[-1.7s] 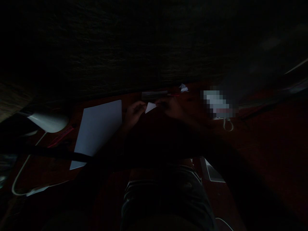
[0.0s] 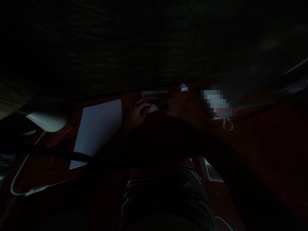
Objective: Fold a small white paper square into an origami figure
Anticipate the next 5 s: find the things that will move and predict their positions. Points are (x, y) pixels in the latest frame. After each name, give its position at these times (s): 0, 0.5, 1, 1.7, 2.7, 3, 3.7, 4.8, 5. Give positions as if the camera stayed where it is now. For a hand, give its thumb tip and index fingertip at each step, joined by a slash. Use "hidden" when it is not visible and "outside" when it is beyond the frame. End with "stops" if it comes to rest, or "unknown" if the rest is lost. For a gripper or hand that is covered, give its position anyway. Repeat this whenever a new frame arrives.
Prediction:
small folded white origami paper: (153, 108) (154, 111) (153, 112) (153, 109) (152, 105) (152, 103) (149, 107) (149, 105) (148, 104)
left hand: (148, 108)/(151, 108) (148, 113)/(155, 111) (149, 115)/(155, 113) (146, 112)/(149, 115) (146, 107)/(149, 104) (150, 110)/(151, 103) (147, 103)/(146, 108) (152, 110)/(148, 103) (151, 108)/(147, 103)
right hand: (156, 108)/(159, 110) (160, 110)/(154, 113) (160, 112)/(153, 111) (164, 110)/(159, 113) (150, 110)/(150, 104) (151, 107)/(151, 100) (151, 106)/(151, 107) (151, 111)/(154, 111) (150, 110)/(153, 109)

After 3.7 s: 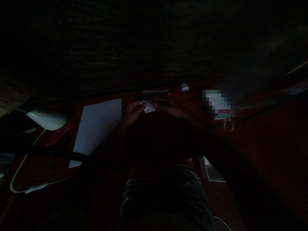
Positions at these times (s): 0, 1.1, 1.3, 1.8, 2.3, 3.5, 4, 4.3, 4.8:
small folded white origami paper: (149, 107) (150, 104) (148, 103) (150, 101) (150, 99) (152, 100) (151, 106) stops
left hand: (147, 103)/(146, 107) (153, 110)/(149, 102) (151, 108)/(148, 103) (150, 107)/(146, 98) (147, 105)/(146, 98) (149, 108)/(146, 102) (153, 111)/(150, 106) (153, 110)/(151, 106) (153, 107)/(149, 110)
right hand: (151, 106)/(151, 106) (151, 110)/(155, 110) (150, 110)/(153, 109) (151, 102)/(154, 103) (154, 97)/(159, 102) (158, 89)/(158, 100) (151, 108)/(154, 107) stops

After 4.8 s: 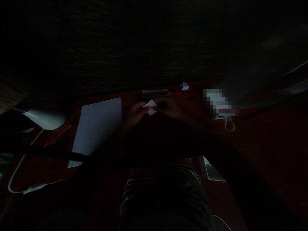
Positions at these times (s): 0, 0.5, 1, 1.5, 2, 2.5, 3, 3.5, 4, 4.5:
small folded white origami paper: (151, 107) (152, 106) (151, 111) (151, 106) (152, 108) (156, 114) stops
left hand: (153, 106)/(149, 109) (151, 104)/(149, 110) (152, 107)/(145, 111) (151, 107)/(147, 107) (151, 109)/(146, 106) (152, 114)/(155, 114) (151, 116)/(150, 117) (152, 115)/(157, 114) stops
right hand: (150, 109)/(153, 108) (151, 103)/(156, 107) (149, 109)/(154, 110) (154, 106)/(154, 106) (156, 108)/(154, 105) (159, 110)/(157, 111) (159, 113)/(155, 113) (162, 111)/(157, 112) (161, 112)/(159, 111) (157, 111)/(155, 110)

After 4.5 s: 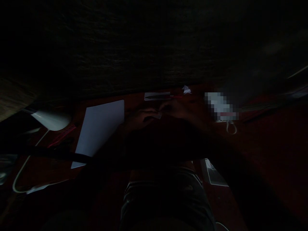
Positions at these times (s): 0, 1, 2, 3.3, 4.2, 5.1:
left hand: (152, 119)/(160, 116) (152, 116)/(159, 116) (152, 117)/(159, 117) (152, 117)/(160, 118) (160, 116)/(158, 118) (156, 116)/(157, 116)
right hand: (159, 114)/(157, 113) (160, 116)/(158, 117) (164, 116)/(160, 119) (167, 115)/(159, 118) (161, 113)/(158, 114) (162, 116)/(158, 116)

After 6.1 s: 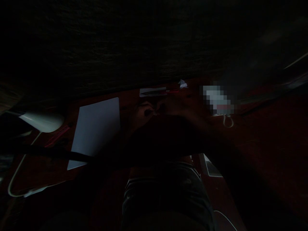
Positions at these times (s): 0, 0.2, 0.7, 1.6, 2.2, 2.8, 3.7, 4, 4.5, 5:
left hand: (152, 113)/(154, 113) (152, 113)/(155, 114) (154, 113)/(155, 114) (149, 115)/(157, 113) (148, 116)/(157, 112) (151, 114)/(156, 114) (153, 117)/(159, 116) (153, 117)/(159, 116) (153, 117)/(159, 116) (152, 118)/(162, 118)
right hand: (156, 113)/(155, 114) (158, 114)/(156, 115) (158, 118)/(154, 117) (158, 108)/(156, 111) (159, 107)/(157, 108) (159, 107)/(158, 107) (162, 104)/(158, 104) (163, 114)/(159, 113) (163, 113)/(160, 113) (161, 109)/(159, 111)

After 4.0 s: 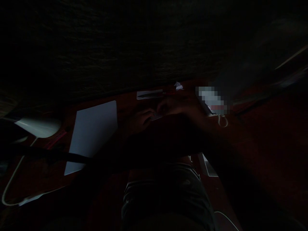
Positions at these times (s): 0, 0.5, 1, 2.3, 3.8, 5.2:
right hand: (160, 115)/(157, 115) (161, 115)/(157, 115) (158, 111)/(157, 113) (159, 108)/(156, 110) (162, 111)/(157, 112) (160, 108)/(159, 111)

